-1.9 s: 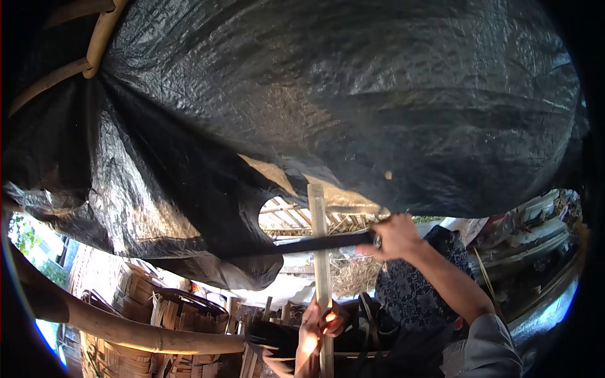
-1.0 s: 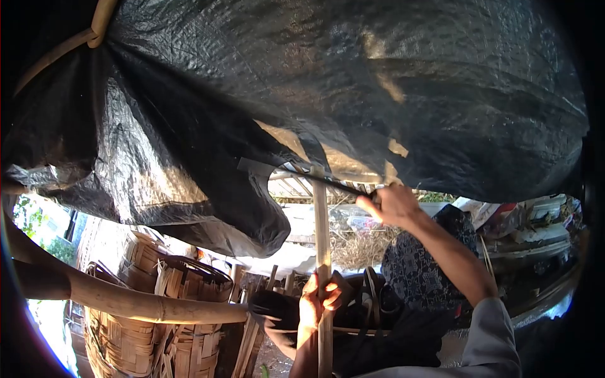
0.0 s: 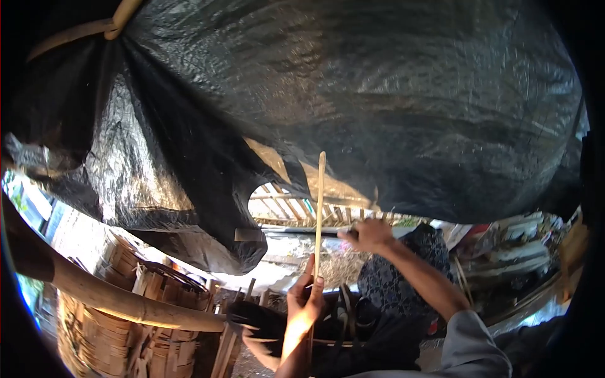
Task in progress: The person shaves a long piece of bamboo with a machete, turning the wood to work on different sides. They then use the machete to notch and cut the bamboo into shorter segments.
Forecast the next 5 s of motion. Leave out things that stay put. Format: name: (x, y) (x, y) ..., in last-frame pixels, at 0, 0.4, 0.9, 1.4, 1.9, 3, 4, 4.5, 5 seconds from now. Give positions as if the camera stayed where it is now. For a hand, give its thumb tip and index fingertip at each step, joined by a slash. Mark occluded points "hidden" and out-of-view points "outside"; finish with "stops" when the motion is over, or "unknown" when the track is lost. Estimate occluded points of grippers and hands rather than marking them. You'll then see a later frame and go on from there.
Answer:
long machete with dark handle: (310, 233) (347, 287) (309, 207) (366, 147) (316, 287) (343, 257) (328, 248) (345, 220) (336, 267)
long flat bamboo strip: (317, 265) (304, 269) (292, 269) (296, 271) (322, 288) (328, 285) (327, 288) (328, 285) (330, 293)
left hand: (323, 279)/(310, 261) (315, 284)/(302, 271) (302, 288)/(292, 276) (303, 287)/(296, 272) (315, 288)/(326, 295) (329, 277)/(334, 292) (327, 284)/(331, 301) (327, 287)/(333, 302) (329, 305)/(334, 307)
right hand: (340, 235)/(364, 238) (362, 289)/(366, 266) (350, 236)/(367, 226) (373, 230)/(375, 241) (371, 303)/(375, 288) (370, 294)/(380, 285) (356, 260)/(375, 255) (375, 246)/(390, 257) (365, 296)/(377, 292)

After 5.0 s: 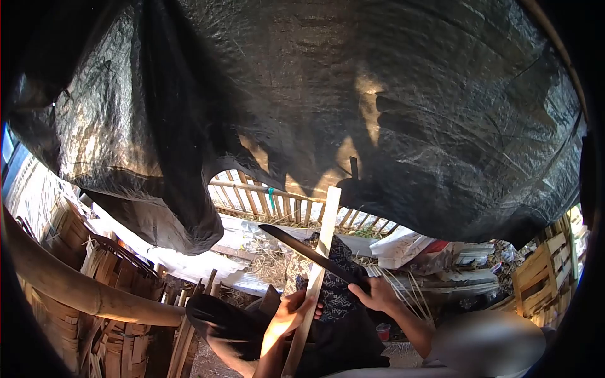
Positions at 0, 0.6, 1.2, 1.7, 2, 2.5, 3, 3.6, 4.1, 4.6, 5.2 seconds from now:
long machete with dark handle: (318, 258) (307, 271) (296, 278) (295, 272) (316, 214) (319, 221) (312, 230) (302, 245) (302, 255) (303, 263) (322, 194)
long flat bamboo strip: (314, 283) (316, 292) (311, 288) (311, 286) (310, 284) (311, 285) (310, 277) (313, 270) (315, 268) (308, 277) (311, 284)
left hand: (314, 296)/(318, 299) (314, 312)/(313, 315) (309, 303)/(312, 317) (306, 287)/(310, 305) (304, 287)/(310, 307) (310, 285)/(313, 302) (313, 278)/(310, 291) (315, 273)/(314, 286) (318, 270)/(317, 285) (311, 278)/(310, 292) (314, 290)/(309, 303)
right hand: (350, 287)/(357, 285) (352, 287)/(372, 271) (341, 294)/(358, 280) (343, 283)/(359, 268) (354, 248)/(364, 245) (357, 253)/(374, 256) (354, 249)/(369, 240) (348, 258)/(362, 244) (347, 257)/(361, 243) (346, 259)/(363, 244) (355, 224)/(373, 228)

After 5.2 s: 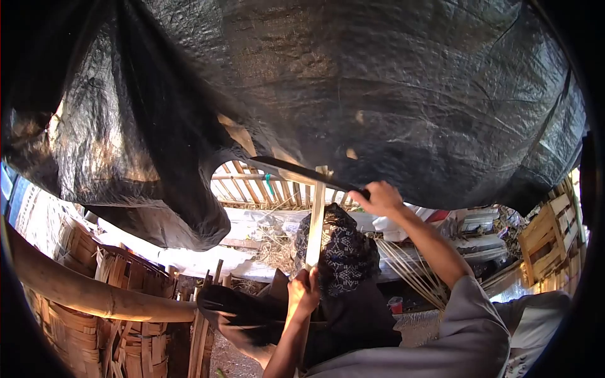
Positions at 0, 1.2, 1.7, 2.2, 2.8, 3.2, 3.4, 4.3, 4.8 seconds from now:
long machete with dark handle: (312, 175) (336, 219) (355, 225) (314, 224) (315, 212) (304, 237) (306, 249) (300, 260) (314, 206)
long flat bamboo strip: (311, 265) (334, 271) (323, 270) (325, 273) (323, 278) (324, 274) stops
left hand: (314, 270)/(311, 283) (337, 282)/(333, 291) (329, 275)/(325, 284) (329, 286)/(323, 294) (329, 285)/(324, 294) (328, 283)/(327, 290) (327, 286)/(326, 292) (325, 294)/(332, 300) (321, 296)/(321, 289)
right hand: (347, 201)/(366, 204) (363, 234)/(375, 240) (378, 254)/(382, 262) (358, 238)/(372, 225) (353, 244)/(367, 239) (346, 259)/(360, 249) (350, 251)/(365, 240) (343, 267)/(359, 247) (353, 236)/(368, 225)

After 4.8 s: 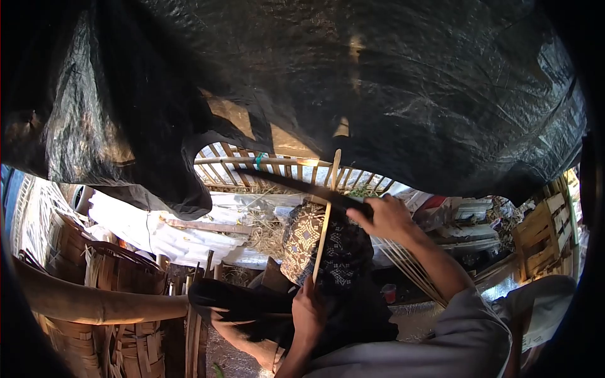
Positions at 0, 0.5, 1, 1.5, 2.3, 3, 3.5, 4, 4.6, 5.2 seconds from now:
long machete with dark handle: (306, 188) (313, 186) (295, 215) (294, 258) (311, 181) (320, 168) (314, 170) (292, 214) (304, 186) (305, 195)
long flat bamboo strip: (318, 260) (319, 262) (312, 261) (311, 261) (310, 255) (309, 259) (309, 261) (307, 262) (307, 266) (308, 269)
left hand: (315, 287)/(314, 279) (319, 286)/(314, 277) (315, 285)/(314, 286) (314, 282)/(315, 290) (319, 278)/(312, 280) (318, 279)/(303, 280) (318, 280)/(298, 275) (318, 279)/(299, 279) (319, 279)/(296, 279) (318, 285)/(300, 283)
right hand: (349, 221)/(365, 209) (357, 220)/(371, 219) (348, 240)/(362, 226) (342, 267)/(357, 241) (356, 209)/(367, 207) (365, 190)/(370, 196) (353, 197)/(362, 207) (342, 217)/(354, 220) (347, 208)/(354, 210) (349, 220)/(359, 227)

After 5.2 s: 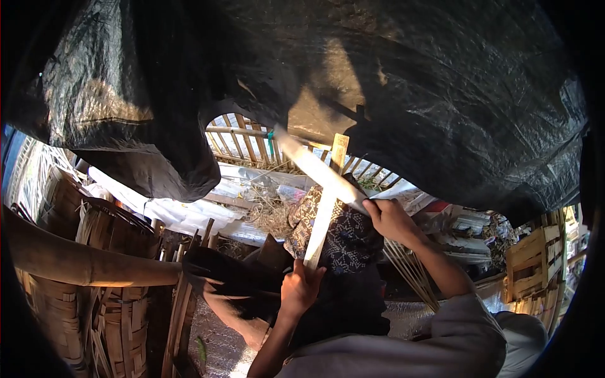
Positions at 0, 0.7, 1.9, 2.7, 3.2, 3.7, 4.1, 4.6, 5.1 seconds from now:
long machete with dark handle: (323, 175) (327, 202) (356, 216) (314, 251) (315, 244) (304, 231) (292, 219) (282, 246) (275, 239)
long flat bamboo strip: (314, 250) (314, 249) (325, 222) (332, 226) (324, 236) (303, 230) (288, 229) (298, 232) (301, 234)
left hand: (322, 269)/(303, 265) (311, 294)/(305, 290) (308, 293)/(307, 291) (308, 300)/(312, 301) (294, 300)/(291, 299) (278, 310)/(280, 312) (276, 291)/(277, 290) (298, 265)/(300, 271) (300, 272)/(304, 277)
right hand: (364, 206)/(371, 216) (359, 243)/(372, 245) (371, 276)/(375, 259) (364, 282)/(373, 251) (362, 285)/(374, 265) (355, 259)/(369, 243) (340, 254)/(353, 242) (337, 266)/(354, 247) (331, 256)/(348, 242)

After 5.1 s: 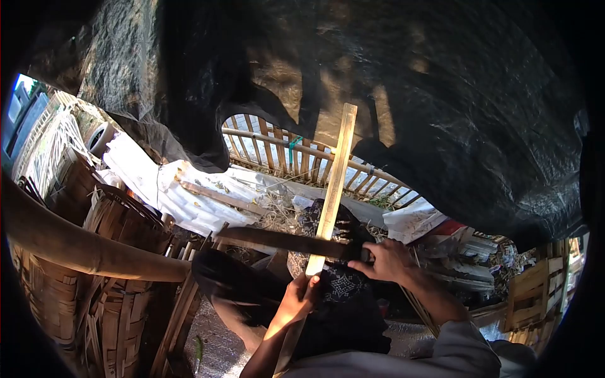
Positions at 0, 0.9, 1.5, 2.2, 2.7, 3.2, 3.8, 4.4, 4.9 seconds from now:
long machete with dark handle: (295, 243) (303, 249) (309, 251) (303, 265) (306, 258) (307, 251) (314, 246) (373, 138) (339, 213)
long flat bamboo strip: (322, 240) (323, 242) (338, 255) (333, 251) (335, 253) (336, 254) (335, 257) (341, 252) (342, 238)
left hand: (318, 278)/(321, 284) (314, 264)/(326, 274) (332, 281)/(330, 288) (323, 276)/(326, 284) (325, 276)/(330, 291) (328, 278)/(331, 293) stops
right hand: (351, 264)/(368, 252) (351, 287)/(356, 261) (360, 278)/(373, 265) (360, 284)/(375, 274) (365, 272)/(378, 261) (362, 275)/(377, 267) (372, 254)/(387, 246) (399, 184)/(407, 196) (380, 254)/(385, 252)

